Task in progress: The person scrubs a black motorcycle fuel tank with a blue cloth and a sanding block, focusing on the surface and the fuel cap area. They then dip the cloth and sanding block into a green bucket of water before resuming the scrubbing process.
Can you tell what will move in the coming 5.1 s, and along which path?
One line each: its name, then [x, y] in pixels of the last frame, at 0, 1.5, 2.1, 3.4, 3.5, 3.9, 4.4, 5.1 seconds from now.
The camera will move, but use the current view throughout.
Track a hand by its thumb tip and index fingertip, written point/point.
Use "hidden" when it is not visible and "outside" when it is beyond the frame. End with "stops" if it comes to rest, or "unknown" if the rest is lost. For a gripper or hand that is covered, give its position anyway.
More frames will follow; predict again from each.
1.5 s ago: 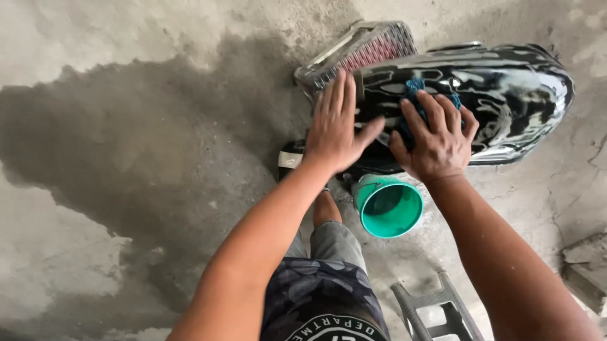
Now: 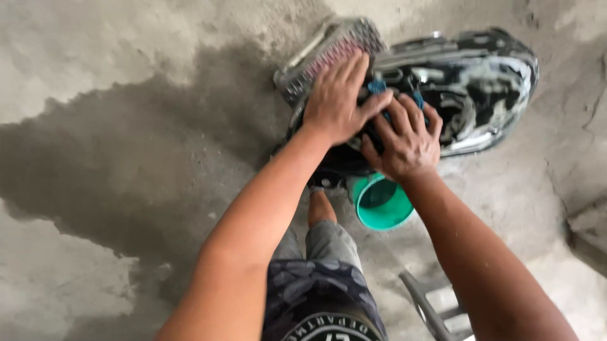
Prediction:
blue cloth: [393, 99] [391, 105] [392, 103] [397, 104] [397, 104] [398, 96] [371, 75] [421, 75]
dark sanding block: [353, 76] [342, 87] [355, 73] [298, 129] [300, 133] [300, 116] [295, 164] [295, 169]
left hand: [388, 99]/[362, 53] [380, 121]/[357, 74] [385, 106]/[363, 61] [336, 161]/[311, 113] [332, 169]/[304, 122] [338, 146]/[318, 109] [323, 197]/[316, 164] [318, 197]/[312, 166]
right hand: [366, 139]/[373, 109] [364, 140]/[371, 109] [363, 138]/[372, 112] [367, 138]/[375, 107] [367, 138]/[375, 106] [367, 133]/[375, 101] [357, 99]/[359, 72] [409, 91]/[409, 70]

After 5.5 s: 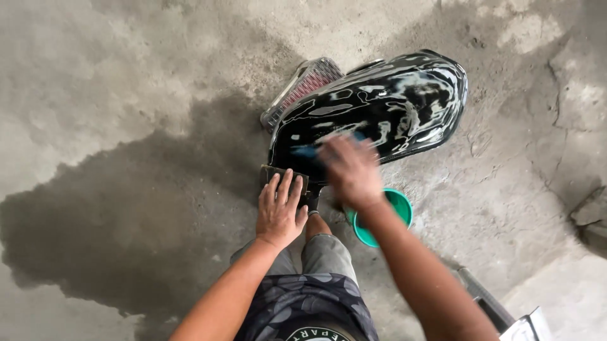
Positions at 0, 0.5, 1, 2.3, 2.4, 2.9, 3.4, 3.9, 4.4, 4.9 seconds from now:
blue cloth: [332, 148] [394, 101] [393, 99] [392, 121] [394, 119] [392, 120] stops
dark sanding block: [284, 183] [280, 166] [344, 90] [334, 114] [330, 114] [315, 117] [315, 123] [326, 111] [344, 102] [334, 109]
left hand: [305, 208]/[298, 177] [307, 202]/[298, 165] [351, 141]/[363, 95] [337, 126]/[340, 86] [328, 131]/[337, 99] [318, 132]/[322, 97] [323, 135]/[329, 104] [330, 123]/[333, 92] [343, 115]/[345, 87] [334, 126]/[337, 96]
right hand: [333, 167]/[322, 151] [384, 117]/[400, 97] [384, 116]/[401, 101] [372, 126]/[399, 119] [371, 127]/[399, 119] [370, 128]/[397, 121] [367, 129]/[394, 120] [359, 121]/[392, 120] stops

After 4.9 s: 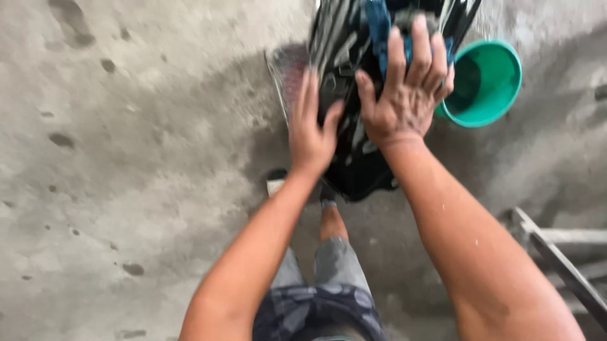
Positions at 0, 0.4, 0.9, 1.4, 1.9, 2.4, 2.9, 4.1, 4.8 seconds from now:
blue cloth: [391, 38] [389, 49] [384, 45] [392, 50] [392, 39] [389, 49] [387, 46] [389, 47] [385, 44]
dark sanding block: [322, 93] [317, 117] [312, 114] [333, 88] [328, 74] [317, 116] [310, 124] [313, 124] [320, 79]
left hand: [338, 108]/[312, 77] [334, 117]/[310, 89] [334, 115]/[310, 88] [347, 93]/[321, 64] [345, 90]/[316, 59] [335, 122]/[308, 94] [325, 126]/[300, 101] [327, 126]/[302, 100] [336, 94]/[311, 66]
right hand: [359, 75]/[395, 35] [360, 79]/[396, 36] [357, 77]/[395, 37] [357, 78]/[395, 37] [361, 78]/[393, 37] [370, 75]/[391, 37] [369, 77]/[393, 40] [363, 79]/[386, 43] [361, 82]/[384, 44]

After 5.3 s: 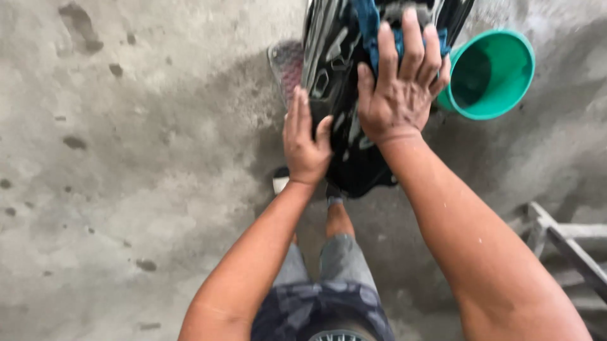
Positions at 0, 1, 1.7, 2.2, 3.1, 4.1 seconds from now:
dark sanding block: [312, 113] [319, 83] [309, 114] [303, 109] [314, 65] [299, 128]
left hand: [327, 111]/[301, 85] [342, 86]/[308, 54] [327, 118]/[293, 88] [325, 109]/[296, 83] [332, 73]/[301, 43] [316, 132]/[289, 111]
right hand: [363, 65]/[385, 22] [363, 66]/[381, 25] [361, 68]/[379, 27] [359, 68]/[377, 29] [355, 68]/[374, 27] [355, 66]/[370, 23]

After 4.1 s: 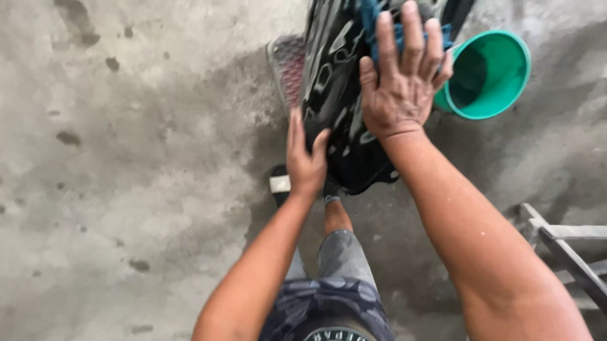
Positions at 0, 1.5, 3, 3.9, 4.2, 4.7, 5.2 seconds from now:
blue cloth: [389, 30] [390, 47] [385, 61] [387, 62] [386, 61] [388, 61] [390, 57]
dark sanding block: [307, 128] [295, 87] [316, 94] [320, 90] [310, 152] [316, 138] [310, 150]
left hand: [324, 132]/[298, 111] [305, 88]/[276, 65] [338, 93]/[307, 68] [348, 97]/[307, 65] [319, 163]/[298, 134] [334, 156]/[309, 123] [317, 161]/[306, 137]
right hand: [366, 68]/[384, 27] [398, 54]/[401, 23] [372, 80]/[389, 42] [375, 76]/[401, 40] [365, 79]/[400, 40] stops

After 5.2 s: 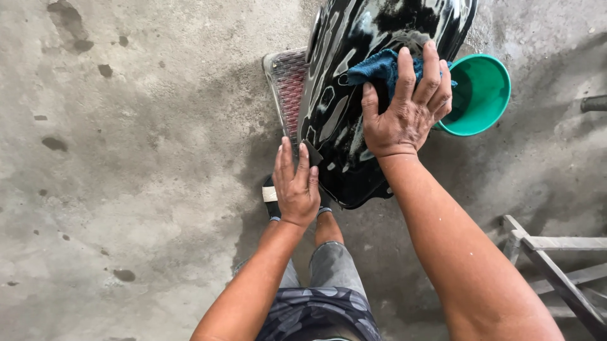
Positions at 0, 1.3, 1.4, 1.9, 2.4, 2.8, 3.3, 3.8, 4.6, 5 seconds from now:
blue cloth: [391, 68] [389, 72] [393, 64] [396, 68] [396, 70] [406, 64] [403, 73] [406, 75] [398, 87] [400, 90]
dark sanding block: [307, 156] [327, 82] [338, 59] [342, 62] [323, 133] [361, 46] [362, 25] [382, 4] [331, 121] [351, 67]
left hand: [313, 167]/[303, 143] [365, 117]/[333, 64] [372, 102]/[335, 45] [379, 103]/[346, 47] [348, 180]/[326, 131] [390, 98]/[372, 37] [391, 91]/[367, 26] [408, 79]/[390, 4] [355, 169]/[339, 112] [378, 127]/[359, 65]
right hand: [368, 86]/[405, 50] [369, 86]/[403, 52] [371, 87]/[405, 53] [371, 88]/[406, 54] [373, 89]/[408, 53] [374, 90]/[408, 58] [372, 93]/[390, 64] [376, 98]/[394, 67] [374, 101]/[390, 72] [376, 102]/[388, 75]

